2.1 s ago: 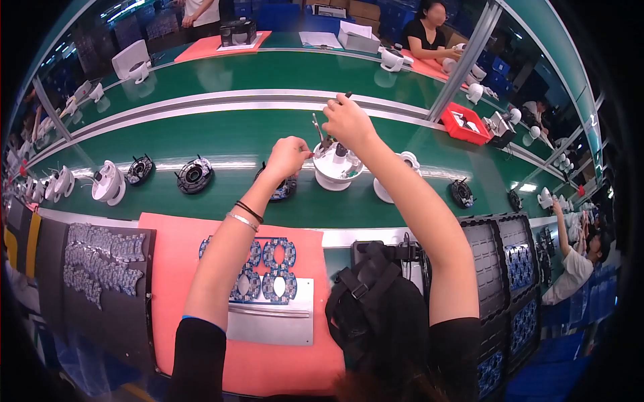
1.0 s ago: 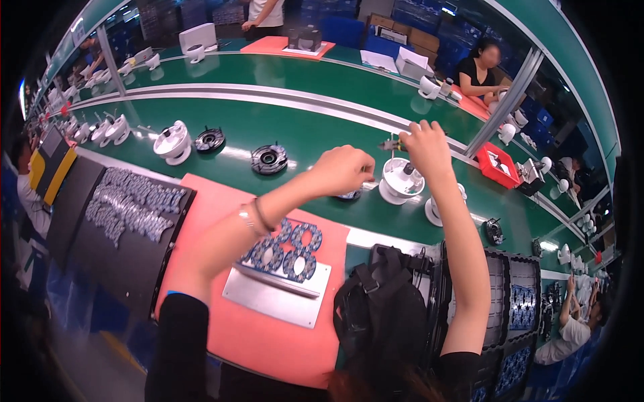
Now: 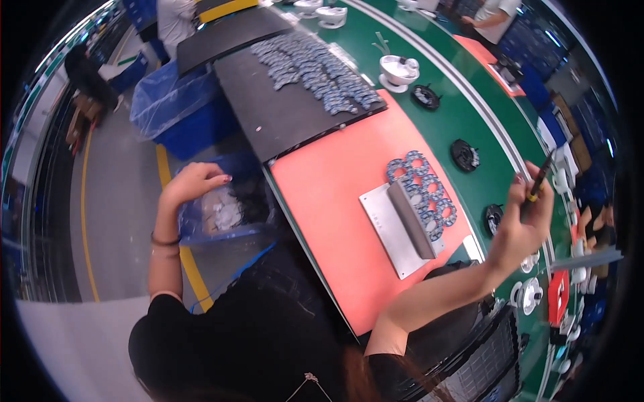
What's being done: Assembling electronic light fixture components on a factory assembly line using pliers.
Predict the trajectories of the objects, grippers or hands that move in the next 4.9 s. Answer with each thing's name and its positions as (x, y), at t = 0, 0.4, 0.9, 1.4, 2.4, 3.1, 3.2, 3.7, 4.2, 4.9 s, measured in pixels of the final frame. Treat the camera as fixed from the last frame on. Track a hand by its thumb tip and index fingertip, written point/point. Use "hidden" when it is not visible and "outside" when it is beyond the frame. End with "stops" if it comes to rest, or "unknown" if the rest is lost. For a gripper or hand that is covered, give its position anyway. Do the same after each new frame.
black and yellow cutting pliers: (538, 181) (494, 154) (479, 181) (476, 174) (469, 164) (473, 155) (470, 152) (476, 155) stops
left hand: (226, 180)/(221, 177) (459, 156)/(478, 122) (468, 146)/(475, 107) (455, 129)/(462, 98) (462, 138)/(475, 119) (463, 134)/(475, 121) (463, 131)/(475, 118) (468, 139)/(482, 128) (469, 135)/(480, 129) (475, 137)/(486, 138)
right hand: (523, 177)/(530, 166) (469, 147)/(466, 130) (458, 157)/(471, 164) (463, 157)/(474, 158) (459, 153)/(467, 155) (462, 145)/(474, 147) (458, 145)/(471, 146) (466, 143)/(477, 151) stops

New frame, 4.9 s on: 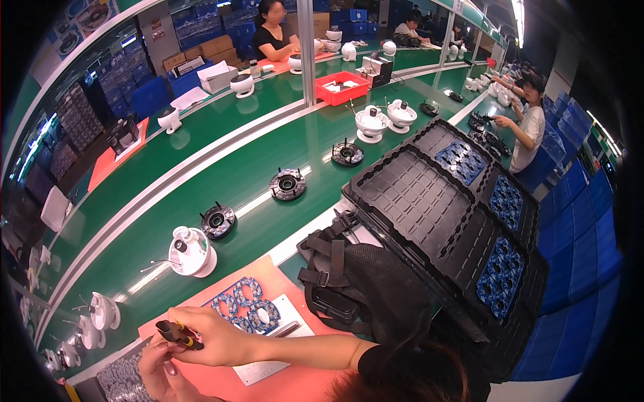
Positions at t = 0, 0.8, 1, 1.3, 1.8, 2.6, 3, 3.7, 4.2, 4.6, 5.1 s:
black and yellow cutting pliers: (179, 336) (176, 335) (176, 336) (177, 336) (175, 336) (176, 338) (174, 337) (177, 333) (176, 338) (185, 322) (300, 109)
left hand: (164, 362)/(160, 341) (165, 364)/(161, 344) (165, 363)/(162, 345) (165, 363)/(165, 347) (163, 364)/(164, 348) (164, 365)/(165, 350) (163, 364)/(163, 347) (166, 361)/(167, 341) (164, 365)/(165, 347) (165, 390)/(153, 367) (286, 195)/(275, 176)
right hand: (172, 353)/(178, 336) (169, 354)/(177, 338) (168, 355)/(176, 338) (170, 354)/(178, 337) (169, 356)/(178, 340) (170, 356)/(176, 339) (169, 355)/(175, 337) (170, 352)/(172, 332) (170, 354)/(172, 338) (169, 333)/(172, 316) (306, 118)/(305, 105)

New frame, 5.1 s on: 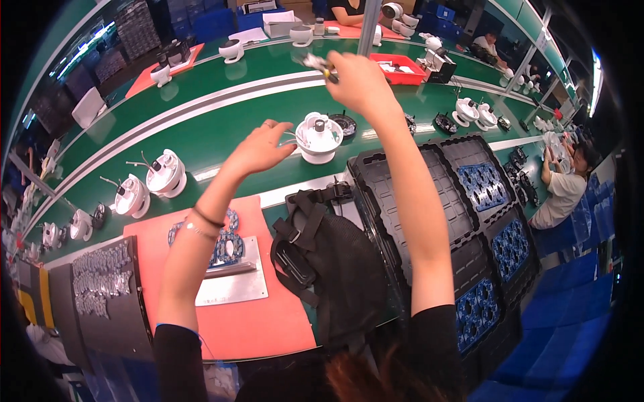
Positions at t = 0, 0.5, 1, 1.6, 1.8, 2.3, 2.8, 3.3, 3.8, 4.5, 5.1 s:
black and yellow cutting pliers: (328, 70) (355, 123) (363, 133) (364, 134) (369, 135) (381, 128) (173, 111) (233, 127) (257, 110) (265, 125) (277, 111)
left hand: (291, 146)/(289, 125) (324, 151)/(322, 144) (338, 143)/(333, 143) (348, 125)/(343, 123) (352, 124)/(348, 123) (359, 110)/(353, 108) (142, 151)/(147, 144) (188, 158)/(192, 154) (239, 152)/(237, 151) (250, 135)/(248, 138) (229, 127)/(229, 127)
right hand: (331, 79)/(334, 68) (364, 125)/(357, 117) (372, 135)/(368, 128) (373, 139)/(372, 132) (377, 139)/(377, 135) (389, 130)/(389, 130) (193, 111)/(195, 92) (237, 129)/(233, 115) (261, 105)/(260, 103) (272, 120)/(267, 122) (282, 107)/(279, 108)

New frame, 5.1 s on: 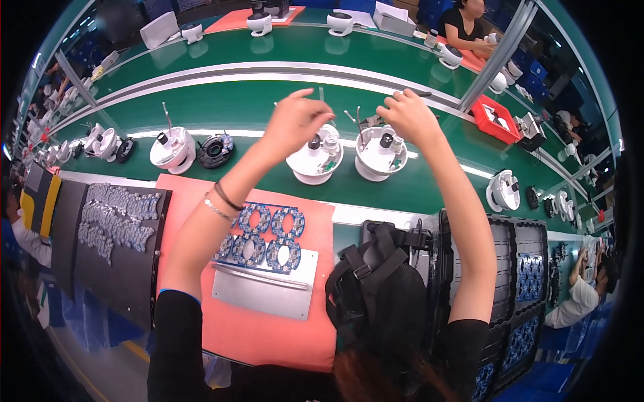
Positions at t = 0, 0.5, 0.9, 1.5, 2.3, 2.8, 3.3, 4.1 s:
black and yellow cutting pliers: (383, 118) (350, 113) (359, 121) (356, 136) (323, 106) (337, 265) (359, 237) (201, 238)
left hand: (331, 114)/(330, 115) (304, 143)/(304, 144) (322, 146)/(321, 148) (342, 141)/(342, 143) (129, 311)/(129, 314) (141, 363)/(142, 359) (120, 345)/(115, 340) (220, 232)/(233, 190)
right hand: (391, 116)/(387, 114) (360, 111)/(355, 106) (367, 118)/(365, 116) (365, 131)/(363, 130) (333, 112)/(329, 88) (288, 245)/(273, 218) (330, 226)/(326, 201) (214, 231)/(200, 182)

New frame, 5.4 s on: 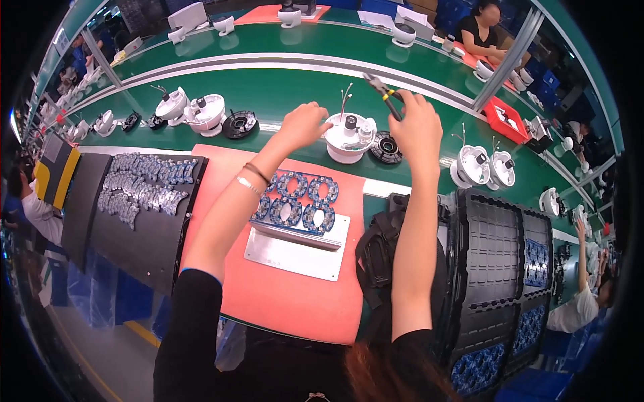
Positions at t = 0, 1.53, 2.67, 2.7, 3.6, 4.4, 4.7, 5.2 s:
black and yellow cutting pliers: (387, 95) (405, 116) (377, 108) (375, 106) (323, 126) (321, 127) (333, 124) (328, 120)
left hand: (331, 124)/(329, 113) (366, 123)/(363, 119) (116, 329)/(113, 327) (95, 315)/(95, 314) (274, 137)/(268, 133) (273, 133)/(267, 129) (280, 138)/(273, 135) (279, 137)/(271, 135)
right hand: (397, 114)/(401, 94) (415, 122)/(406, 118) (377, 141)/(372, 90) (382, 142)/(378, 92) (327, 142)/(322, 114) (324, 139)/(320, 116) (336, 139)/(335, 114) (323, 131)/(325, 107)

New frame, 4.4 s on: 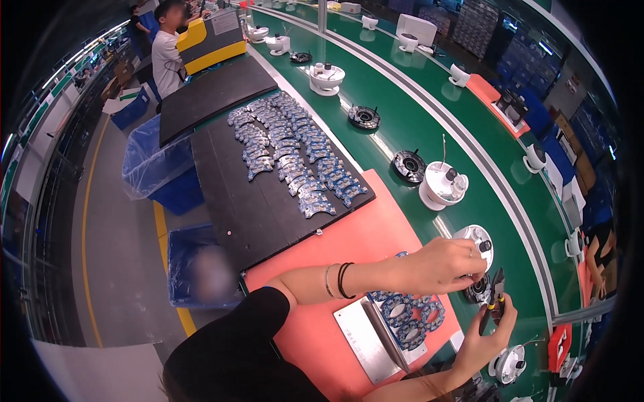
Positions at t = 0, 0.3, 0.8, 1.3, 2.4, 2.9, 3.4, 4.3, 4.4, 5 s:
black and yellow cutting pliers: (494, 301) (500, 304) (504, 306) (503, 307) (522, 324) (560, 327) (533, 359) (510, 371) (509, 368) (506, 366)
left hand: (472, 280)/(473, 275) (471, 288)/(471, 282) (471, 287)/(470, 282) (474, 282)/(475, 278) (465, 270)/(470, 271) (499, 317)/(504, 311) (506, 346)/(505, 337) (517, 337)/(515, 335) (517, 340)/(514, 338) (521, 351)/(519, 348)
right hand: (486, 310)/(502, 295) (490, 315)/(508, 299) (494, 309)/(512, 295) (495, 308)/(513, 297) (509, 334)/(529, 324) (549, 341)/(564, 334) (528, 375)/(541, 365) (504, 383)/(516, 376) (502, 380)/(515, 373) (501, 378)/(512, 370)

